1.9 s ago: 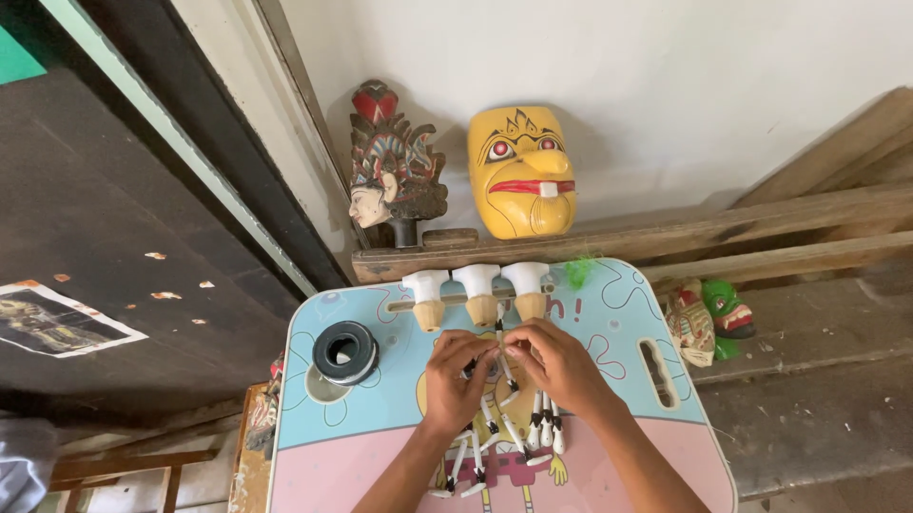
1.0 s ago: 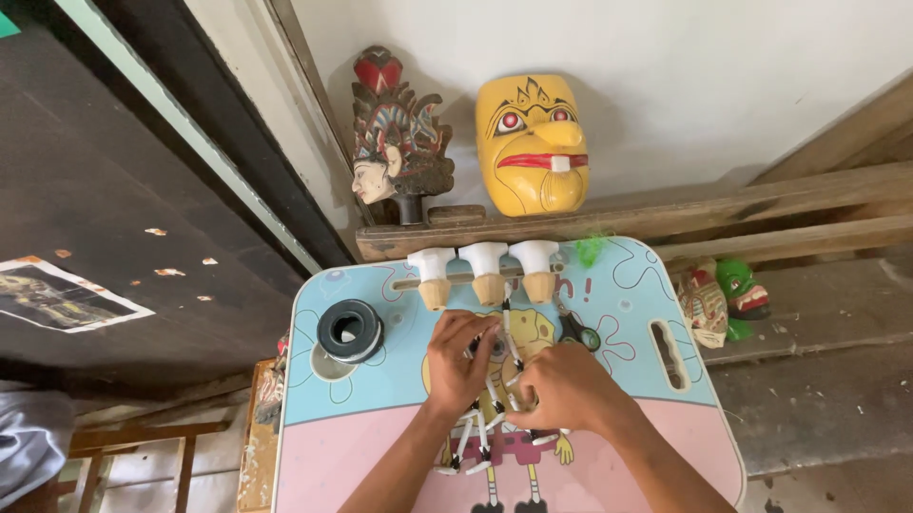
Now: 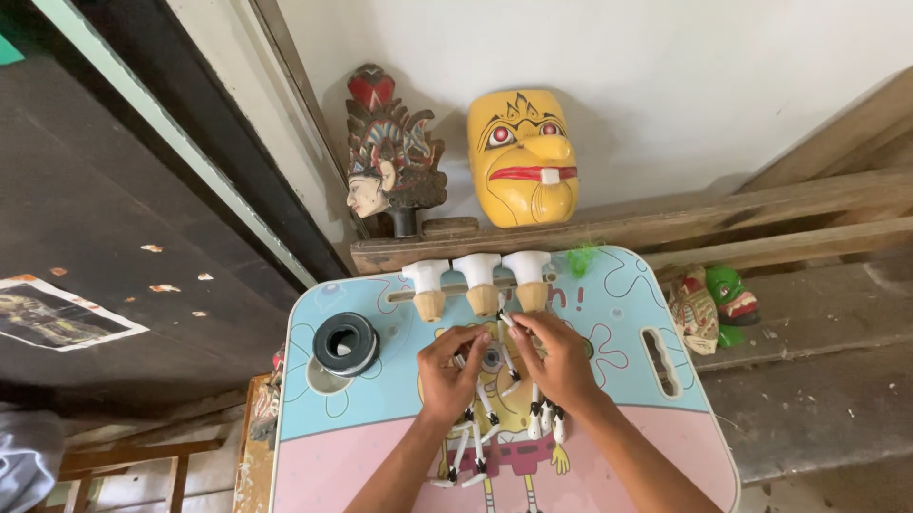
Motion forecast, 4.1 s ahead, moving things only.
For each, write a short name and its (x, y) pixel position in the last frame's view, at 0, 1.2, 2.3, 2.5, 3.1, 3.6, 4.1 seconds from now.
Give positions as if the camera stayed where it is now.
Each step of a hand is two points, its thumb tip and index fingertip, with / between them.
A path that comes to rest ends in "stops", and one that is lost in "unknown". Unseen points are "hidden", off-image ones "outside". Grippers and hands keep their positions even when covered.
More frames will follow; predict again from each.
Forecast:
right hand: (511, 329)/(506, 319) (497, 344)/(498, 328) (498, 340)/(499, 325) (499, 341)/(500, 325) (503, 339)/(499, 330) (501, 340)/(499, 332) (508, 335)/(503, 331)

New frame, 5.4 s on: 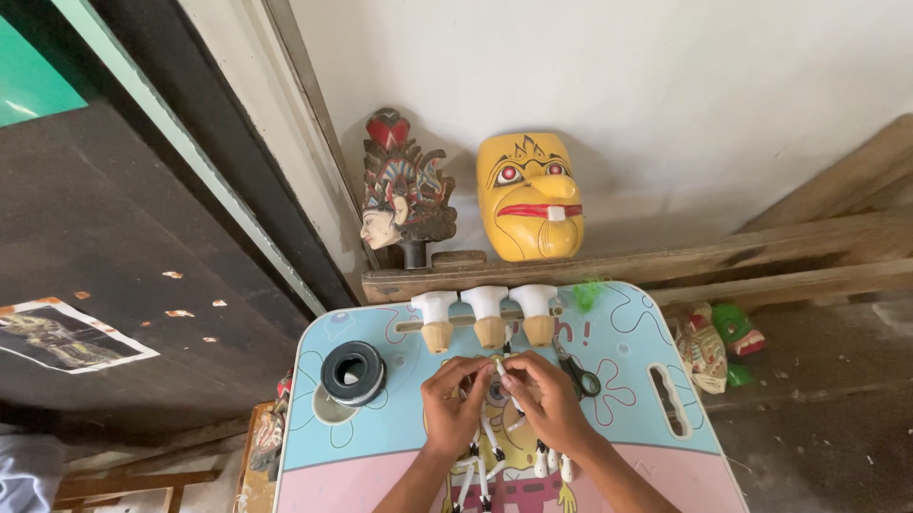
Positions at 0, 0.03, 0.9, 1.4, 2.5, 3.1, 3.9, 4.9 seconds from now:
white puppet arm segment: (501, 369) (501, 369) (502, 367) (502, 366) (501, 365) (501, 364) (526, 374) (529, 376)
left hand: (492, 369)/(495, 364) (492, 369)/(495, 363) (494, 368)/(499, 359) (495, 368)/(499, 356) (496, 369)/(497, 357) (495, 369)/(498, 358) (501, 374)/(511, 373) (502, 376)/(508, 373)

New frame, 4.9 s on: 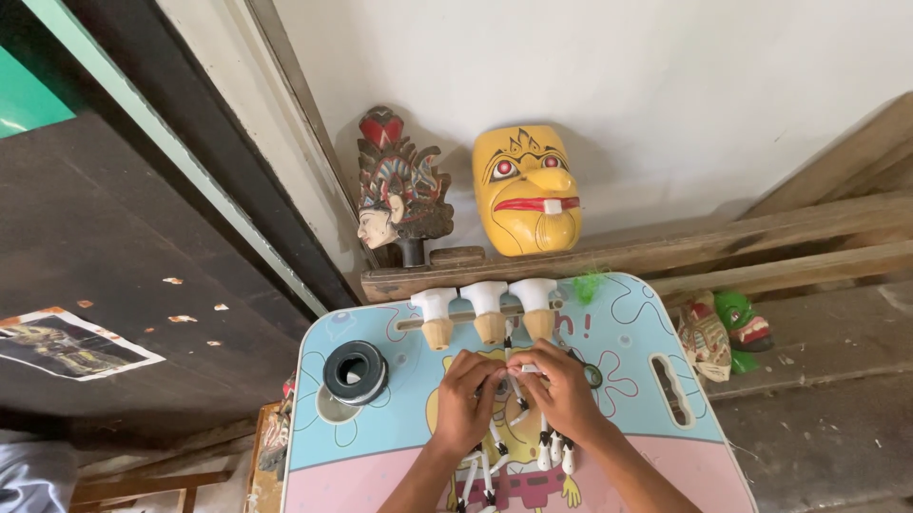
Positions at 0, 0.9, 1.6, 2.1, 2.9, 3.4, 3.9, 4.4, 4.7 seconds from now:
white puppet arm segment: (529, 369) (527, 364) (511, 359) (507, 363) (507, 364) (504, 367) (517, 379) stops

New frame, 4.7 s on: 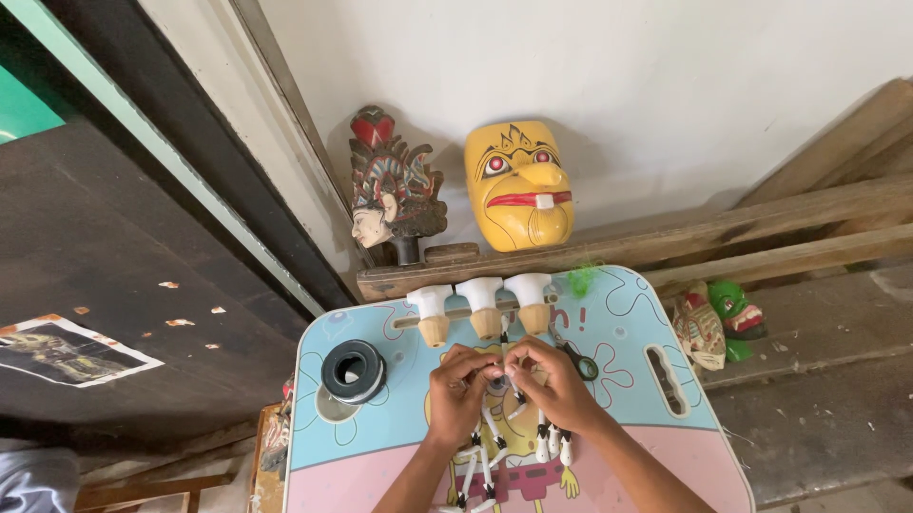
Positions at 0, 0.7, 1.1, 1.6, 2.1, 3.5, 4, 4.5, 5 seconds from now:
white puppet arm segment: (513, 375) (519, 374) (522, 382) (497, 362) stops
left hand: (502, 369)/(502, 360) (512, 375)/(512, 368) (502, 368)/(502, 363) (489, 360)/(489, 355) stops
right hand: (508, 369)/(508, 375) (520, 352)/(512, 364) (519, 354)/(514, 364) (520, 368)/(518, 359) (537, 377)/(536, 373) (523, 350)/(523, 337) (521, 361)/(526, 371) (520, 362)/(527, 375) (515, 363)/(516, 366)

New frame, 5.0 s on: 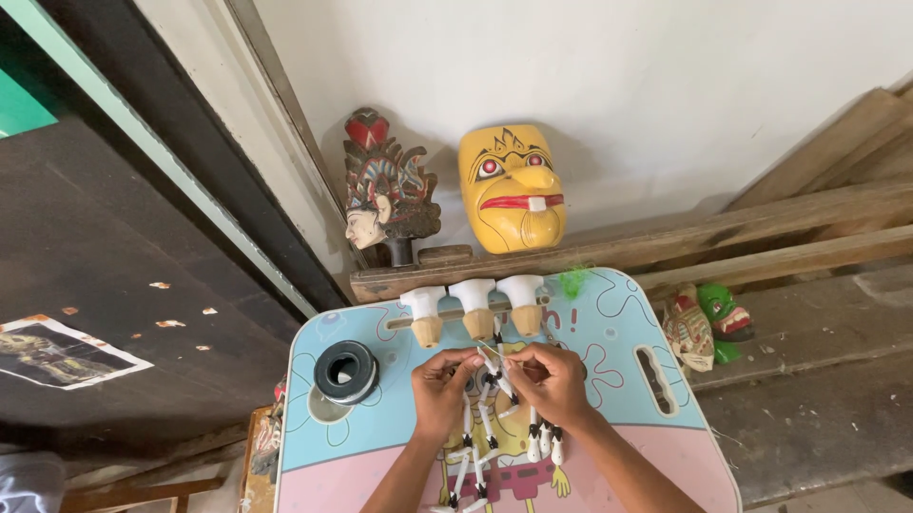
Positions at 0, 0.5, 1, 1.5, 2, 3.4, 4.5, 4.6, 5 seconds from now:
white puppet arm segment with black band: (505, 386) (507, 400) (503, 385) (498, 386) (485, 392) (480, 399) stops
white puppet arm segment: (491, 365) (500, 379) (510, 382) (509, 383) hidden hidden hidden hidden hidden
left hand: (481, 360)/(480, 354) (494, 369)/(495, 364) (492, 367)/(495, 354) (487, 363)/(488, 362) (473, 355)/(469, 373) (492, 372)/(496, 360) (490, 375)/(491, 362) (489, 373)/(493, 362) (494, 377)/(498, 366)
right hand: (506, 364)/(508, 367) (506, 359)/(500, 350) (501, 362)/(495, 363) (501, 361)/(495, 364) (516, 351)/(527, 371) (490, 381)/(484, 374) (492, 381)/(486, 378) (493, 381)/(484, 374) (493, 381)/(488, 383)

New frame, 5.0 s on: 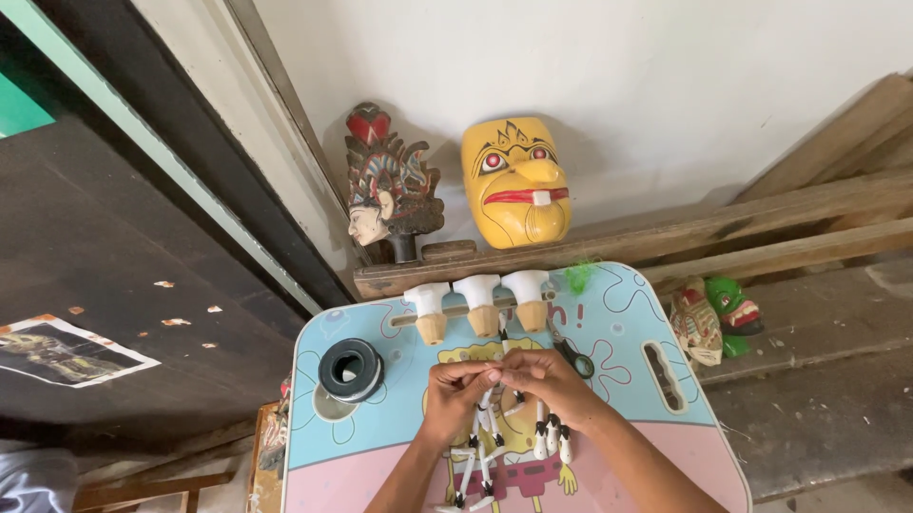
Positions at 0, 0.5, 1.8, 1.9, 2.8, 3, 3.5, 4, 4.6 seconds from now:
left hand: (499, 374)/(502, 363) (489, 363)/(493, 356) (484, 357)/(490, 357) (481, 355)/(485, 356) (496, 366)/(500, 367) (495, 364)/(501, 367) (500, 366)/(504, 359) (498, 367)/(500, 355) (497, 365)/(497, 364)
right hand: (497, 378)/(492, 380) (506, 364)/(503, 372) (508, 361)/(504, 358) (507, 362)/(502, 361) (504, 365)/(500, 355) (502, 368)/(499, 355) (509, 358)/(507, 351) stops

